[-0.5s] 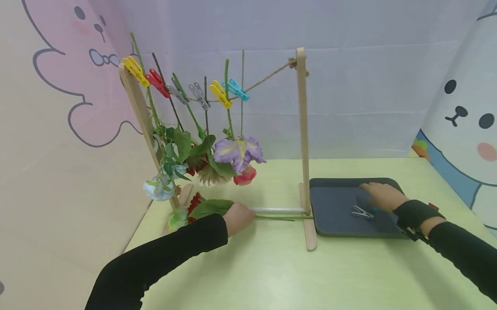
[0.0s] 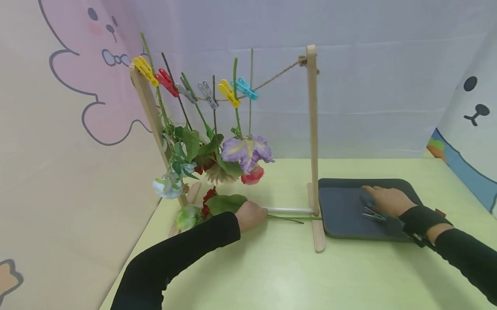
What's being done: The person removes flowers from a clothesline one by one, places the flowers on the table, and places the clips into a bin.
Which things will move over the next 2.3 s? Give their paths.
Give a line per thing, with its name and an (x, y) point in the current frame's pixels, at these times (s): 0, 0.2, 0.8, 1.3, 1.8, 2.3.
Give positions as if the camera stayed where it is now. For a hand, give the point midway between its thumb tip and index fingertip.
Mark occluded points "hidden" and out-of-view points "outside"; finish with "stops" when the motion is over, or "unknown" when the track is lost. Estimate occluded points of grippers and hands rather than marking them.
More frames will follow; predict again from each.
red flower with broad leaves: (228, 204) (229, 204) (234, 200) (234, 200) (242, 206) (242, 206)
light blue clothespin: (368, 202) (367, 202) (368, 205) (376, 210) stops
left hand: (258, 214) (256, 215) (258, 212) (256, 213) (240, 207) unknown
right hand: (367, 199) (364, 197) (364, 198) (364, 193) (379, 117) unknown

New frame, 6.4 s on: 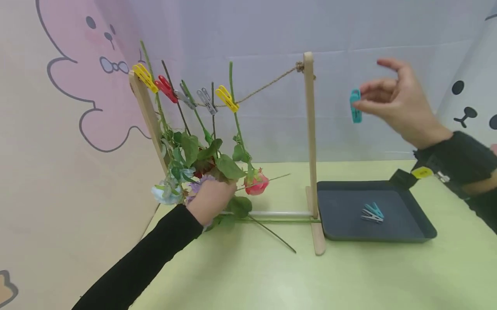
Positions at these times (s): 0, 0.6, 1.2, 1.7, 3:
purple iris: (199, 188) (204, 204) (209, 207) (209, 208) (209, 219)
turquoise clothespin: (356, 106) (400, 208) (399, 220) stops
left hand: (227, 193) (226, 215) (233, 216) (235, 215) (219, 185)
right hand: (365, 83) (380, 192) (382, 206) (379, 200) (349, 65)

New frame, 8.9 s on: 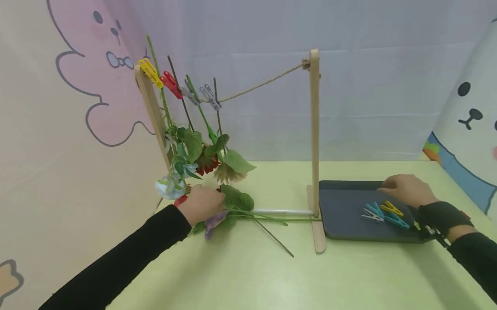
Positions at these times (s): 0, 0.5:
right hand: (378, 189) (364, 129)

